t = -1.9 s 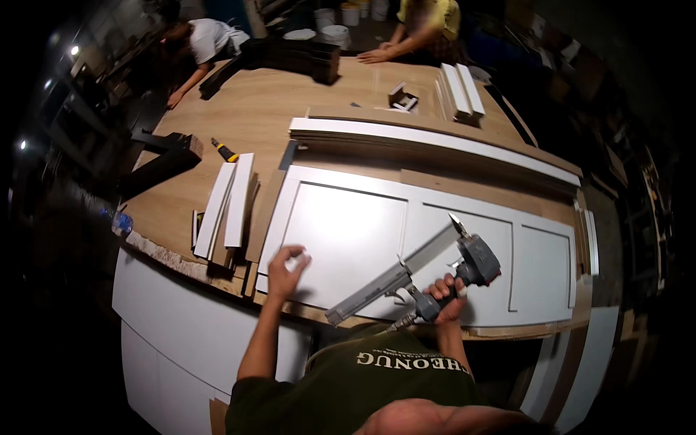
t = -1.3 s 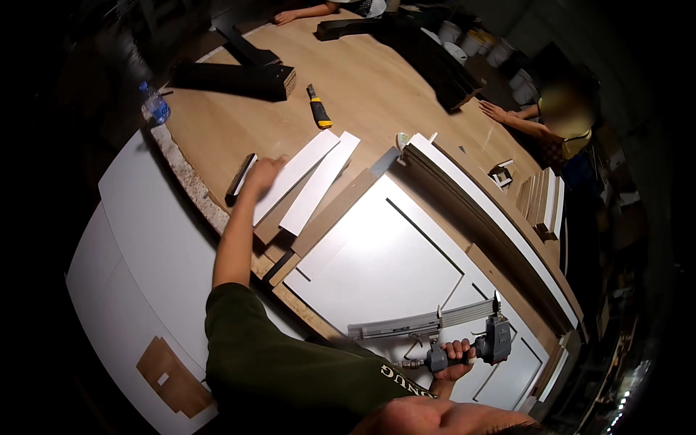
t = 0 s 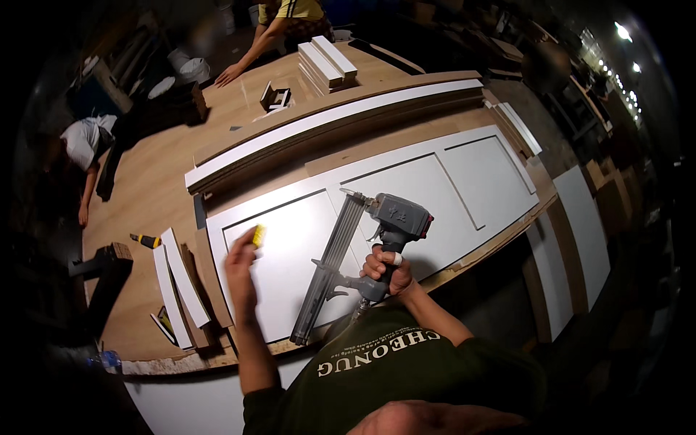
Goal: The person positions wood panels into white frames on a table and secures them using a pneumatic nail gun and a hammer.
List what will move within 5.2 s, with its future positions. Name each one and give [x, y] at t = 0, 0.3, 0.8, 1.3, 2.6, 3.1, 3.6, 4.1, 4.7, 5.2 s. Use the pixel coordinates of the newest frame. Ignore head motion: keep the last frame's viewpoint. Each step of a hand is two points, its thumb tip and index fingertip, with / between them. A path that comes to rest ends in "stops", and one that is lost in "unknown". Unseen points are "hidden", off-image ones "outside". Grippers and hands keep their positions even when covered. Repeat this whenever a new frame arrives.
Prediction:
gray pneumatic nail gun: [375, 241] [378, 242] [381, 244] [382, 244] [355, 249] [335, 243] [339, 241] [331, 248] stops
yellow strip of nails: [258, 235] [361, 216] [373, 211] [368, 220] hidden hidden hidden hidden hidden hidden
left hand: [249, 244]/[252, 230] [356, 223]/[356, 213] [365, 219]/[366, 214] [315, 237]/[311, 224] [315, 275]/[318, 269] [301, 269]/[302, 261] [329, 259]/[326, 247] [457, 244]/[444, 222] stops
right hand: [382, 254]/[382, 258] [383, 260]/[383, 265] [386, 258]/[385, 263] [392, 252]/[390, 259] [359, 261]/[358, 266] [340, 263]/[345, 255] [455, 236]/[467, 224] [462, 224]/[460, 217] [467, 230]/[464, 215] [468, 234]/[462, 212]

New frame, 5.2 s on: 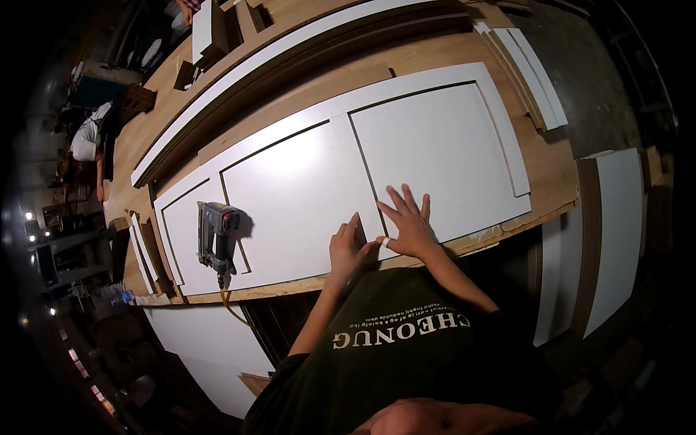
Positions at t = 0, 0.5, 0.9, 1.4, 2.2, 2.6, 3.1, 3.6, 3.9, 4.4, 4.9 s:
gray pneumatic nail gun: [219, 233] [219, 233] [217, 229] [206, 227] [310, 205] [311, 206] [294, 206] [301, 207] [305, 201] [327, 269] [339, 261]
left hand: [373, 245]/[355, 215] [373, 243]/[358, 214] [246, 240]/[218, 229] [216, 239]/[205, 234] [315, 228]/[305, 213] [320, 229]/[307, 218] [302, 227]/[298, 218] [309, 231]/[301, 220] [313, 225]/[305, 219] [333, 296]/[322, 279] [344, 285]/[338, 268]
right hand: [383, 237]/[381, 204] [384, 237]/[383, 206] [386, 232]/[387, 203] [385, 235]/[381, 206] [383, 244]/[375, 213] [384, 244]/[375, 215] [384, 243]/[376, 216] [381, 242]/[376, 217] [383, 240]/[377, 213] [371, 208]/[375, 170] [371, 208]/[374, 169]

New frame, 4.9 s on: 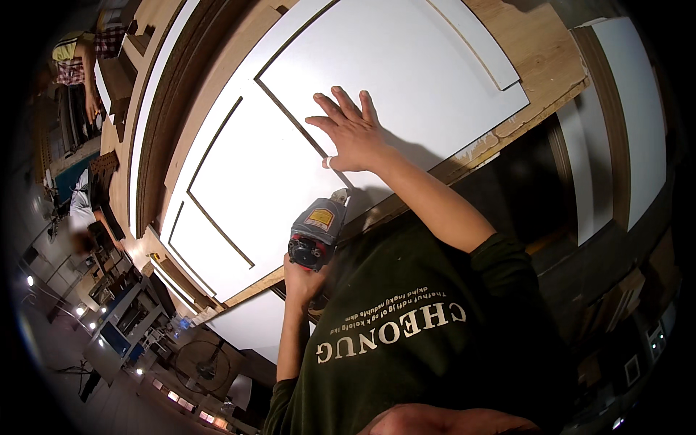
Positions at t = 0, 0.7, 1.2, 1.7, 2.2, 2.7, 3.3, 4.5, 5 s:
gray pneumatic nail gun: [316, 231] [305, 237] [305, 239] [286, 291] [278, 323] [255, 318] [257, 313] hidden hidden
left hand: [329, 255]/[319, 238] [320, 261]/[309, 243] [321, 260]/[304, 241] [302, 305]/[292, 296] [289, 332]/[286, 328] [264, 327]/[261, 323] [266, 316]/[261, 317] [226, 282]/[218, 283] [202, 227]/[189, 227]

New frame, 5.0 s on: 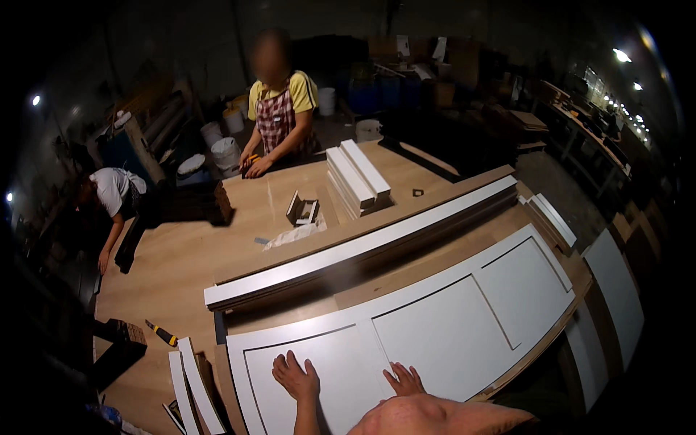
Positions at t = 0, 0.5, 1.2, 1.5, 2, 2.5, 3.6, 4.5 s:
long white strip with brown back: [364, 226] [364, 226] [364, 226] [364, 226] [364, 226] [359, 225] [419, 355] [445, 392]
left hand: [306, 365]/[289, 356] [307, 364]/[289, 354] [306, 363]/[289, 353] [308, 362]/[291, 352] [310, 362]/[293, 352] [307, 362]/[290, 353] outside/[240, 419] outside
right hand: [382, 401]/[387, 372] [383, 400]/[387, 372] [385, 381]/[375, 362] [327, 207]/[322, 170] [361, 252]/[349, 232] [352, 228]/[343, 220] [393, 375]/[363, 377] [426, 430]/[410, 415]

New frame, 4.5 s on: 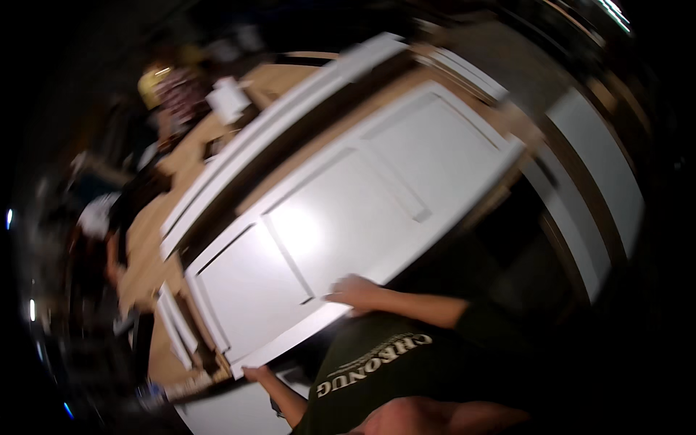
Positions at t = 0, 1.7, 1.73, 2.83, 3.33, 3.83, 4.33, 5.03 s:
long white strip with brown back: [386, 274] [355, 283] [356, 282] [319, 310] [326, 301] [330, 306] [327, 305] [301, 321]
left hand: [240, 359]/[244, 355] [249, 347]/[241, 350] [250, 349]/[242, 352] [247, 344]/[244, 349] [259, 346]/[254, 351] [259, 347]/[255, 352] [253, 346]/[244, 354] [253, 345]/[247, 353]
right hand: [350, 315]/[326, 297] [346, 302]/[336, 287] [346, 303]/[335, 288] [291, 331]/[271, 312] [291, 258]/[293, 231] [308, 235]/[319, 232] [304, 245]/[306, 225] [285, 334]/[265, 323]

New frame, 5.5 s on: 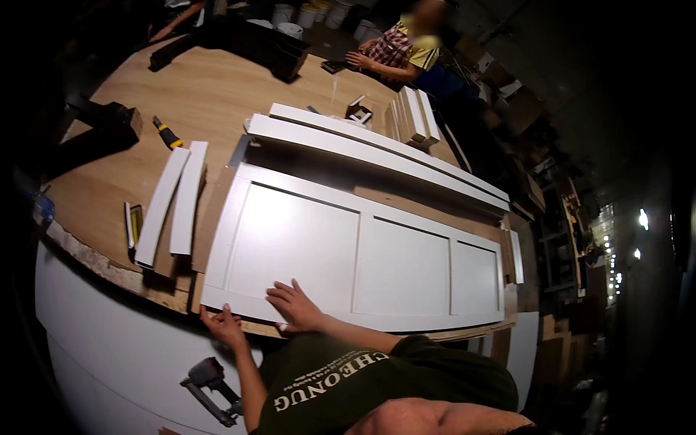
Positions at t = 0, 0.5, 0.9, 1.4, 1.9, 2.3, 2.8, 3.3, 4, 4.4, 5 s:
long white strip with brown back: [364, 322] [362, 322] [367, 324] [356, 321] [368, 323] [374, 327] [372, 324] [372, 321] [373, 321] [346, 317] [344, 321]
left hand: [224, 307]/[202, 306] [224, 311]/[210, 307] [253, 317]/[248, 316] [245, 319]/[236, 305] [239, 319]/[245, 295] [241, 321]/[245, 296] [242, 319]/[245, 296] [241, 319]/[243, 295] [245, 316]/[248, 292] [247, 322]/[227, 308] [245, 312]/[222, 307]
right hand: [280, 324]/[268, 297] [276, 325]/[265, 298] [278, 325]/[268, 298] [280, 322]/[272, 291] [370, 333]/[374, 309] [370, 335]/[371, 313] [365, 334]/[367, 314] [363, 333]/[366, 313] [319, 329]/[317, 303] [262, 315]/[247, 287] [257, 318]/[239, 288]

